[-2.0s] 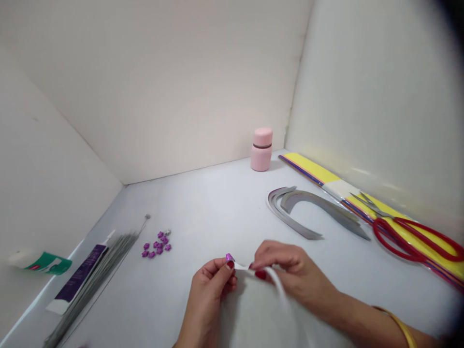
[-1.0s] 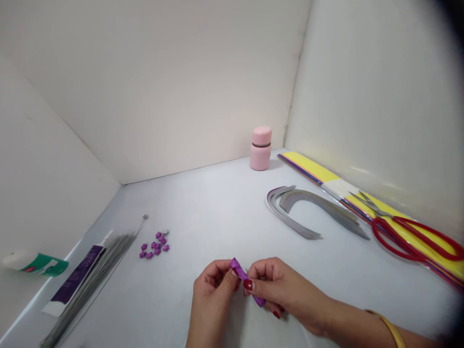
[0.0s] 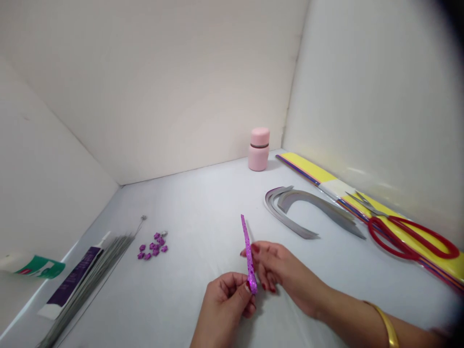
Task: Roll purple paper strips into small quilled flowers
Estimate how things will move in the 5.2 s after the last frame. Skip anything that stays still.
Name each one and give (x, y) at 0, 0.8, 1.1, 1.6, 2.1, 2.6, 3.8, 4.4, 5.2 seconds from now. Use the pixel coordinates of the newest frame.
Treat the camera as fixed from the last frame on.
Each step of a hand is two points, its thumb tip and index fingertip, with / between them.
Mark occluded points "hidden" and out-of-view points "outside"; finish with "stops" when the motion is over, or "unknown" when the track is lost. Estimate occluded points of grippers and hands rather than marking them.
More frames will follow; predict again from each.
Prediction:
purple glitter paper strip: (250, 265) (252, 277) (251, 271) (254, 255) (253, 253) (254, 255) (254, 253) (253, 252) (246, 256)
left hand: (259, 281)/(254, 295) (253, 280)/(256, 292) (253, 277)/(256, 293) (250, 276)/(252, 286) (249, 281)/(257, 299) (249, 279)/(257, 300) (254, 282)/(257, 296) (251, 282)/(253, 295) (248, 273)/(248, 285)
right hand: (255, 241)/(251, 256) (246, 258)/(253, 271) (246, 256)/(253, 271) (245, 261)/(254, 272) (246, 258)/(254, 274) (244, 262)/(256, 278) (246, 259)/(259, 276) (246, 258)/(255, 276) (244, 266)/(254, 279)

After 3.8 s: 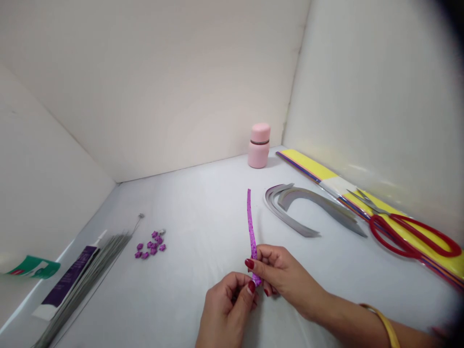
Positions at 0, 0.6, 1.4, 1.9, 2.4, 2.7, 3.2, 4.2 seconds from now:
purple glitter paper strip: (254, 252) (253, 251) (246, 256) stops
left hand: (254, 282)/(257, 296) (251, 283)/(253, 296) (248, 273)/(248, 285) (248, 275)/(249, 286) (244, 279)/(249, 288) (245, 282)/(250, 292) (249, 273)/(250, 287) (250, 273)/(251, 287)

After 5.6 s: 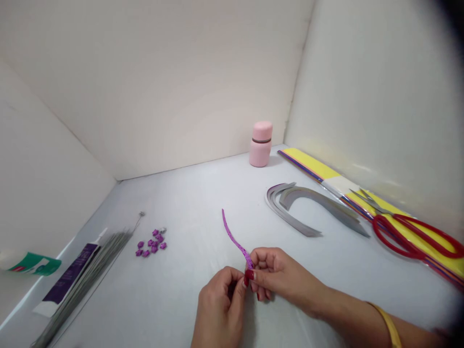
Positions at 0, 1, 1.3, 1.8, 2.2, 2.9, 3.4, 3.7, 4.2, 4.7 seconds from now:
right hand: (246, 276)/(252, 277) (246, 273)/(251, 277) (246, 269)/(252, 273) (246, 270)/(249, 273) (245, 272)/(250, 280) (247, 264)/(253, 272) (249, 258)/(253, 272) (247, 258)/(253, 271) stops

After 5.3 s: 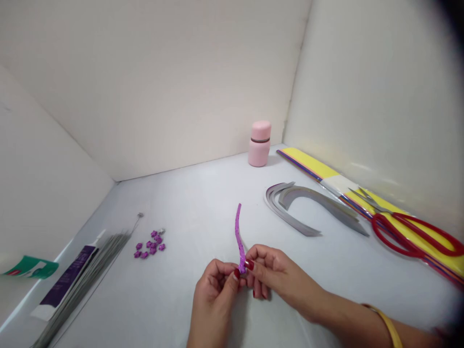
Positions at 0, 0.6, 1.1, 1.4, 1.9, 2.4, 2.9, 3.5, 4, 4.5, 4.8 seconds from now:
purple glitter paper strip: (242, 255) (237, 257) (235, 256) (233, 258) (229, 258) (228, 258) (239, 268) (241, 276) stops
left hand: (241, 269)/(240, 279) (244, 269)/(244, 278) (245, 269)/(245, 280) (244, 270)/(244, 277) (243, 269)/(243, 280) (236, 268)/(236, 278) (237, 270)/(240, 276) (246, 272)/(239, 285) (240, 289)/(238, 305) (245, 282)/(249, 272) (247, 279)/(250, 275)
right hand: (245, 264)/(248, 270) (245, 270)/(249, 276) (245, 272)/(249, 280) (245, 275)/(250, 283) (243, 270)/(249, 278) (246, 267)/(249, 276) (244, 270)/(247, 275) (245, 269)/(249, 276) (246, 261)/(252, 269) (245, 269)/(251, 282) (245, 270)/(252, 282)

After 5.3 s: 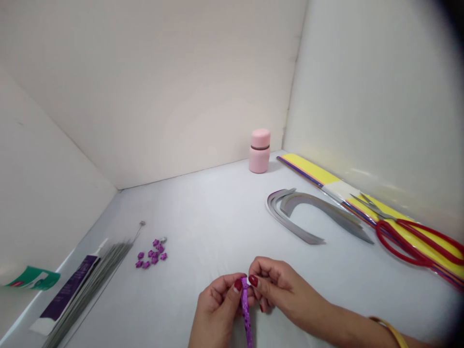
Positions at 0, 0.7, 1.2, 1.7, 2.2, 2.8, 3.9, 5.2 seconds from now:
purple glitter paper strip: (246, 304) (242, 297) (245, 290) (240, 294) (244, 290) (241, 287) (240, 291) (245, 284)
left hand: (246, 281)/(248, 280) (247, 281)/(248, 292) (247, 281)/(247, 293) (240, 275)/(249, 288) (246, 279)/(243, 272) (248, 287)/(248, 278) (240, 274)/(247, 276) (247, 282)/(245, 282)
right hand: (248, 280)/(255, 290) (247, 283)/(253, 296) (249, 289)/(254, 305) (247, 286)/(255, 296) (248, 281)/(257, 297) (247, 282)/(256, 296) (248, 279)/(256, 293) (246, 286)/(253, 297)

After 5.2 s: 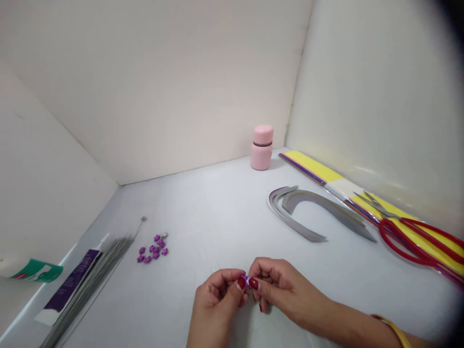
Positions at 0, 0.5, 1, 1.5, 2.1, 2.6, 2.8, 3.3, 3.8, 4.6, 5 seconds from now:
purple glitter paper strip: (246, 280) (245, 280) (250, 286) (246, 280) (245, 279) (245, 280) (246, 282) (248, 285) (248, 293) (235, 262) (238, 264)
left hand: (248, 278)/(246, 278) (247, 279)/(239, 275) (251, 284)/(246, 276) (246, 279)/(243, 277) (246, 278)/(243, 277) (249, 281)/(244, 280) (252, 284)/(248, 284) (253, 287)/(249, 274) (248, 283)/(246, 274) (248, 281)/(248, 291) (252, 281)/(251, 290)
right hand: (247, 282)/(254, 293) (246, 287)/(254, 296) (247, 283)/(258, 295) (247, 279)/(251, 289) (249, 282)/(245, 280) (254, 287)/(248, 293) (252, 286)/(252, 292) (248, 292)/(255, 281) (250, 296)/(253, 295) (253, 280)/(255, 287) (252, 280)/(255, 289)

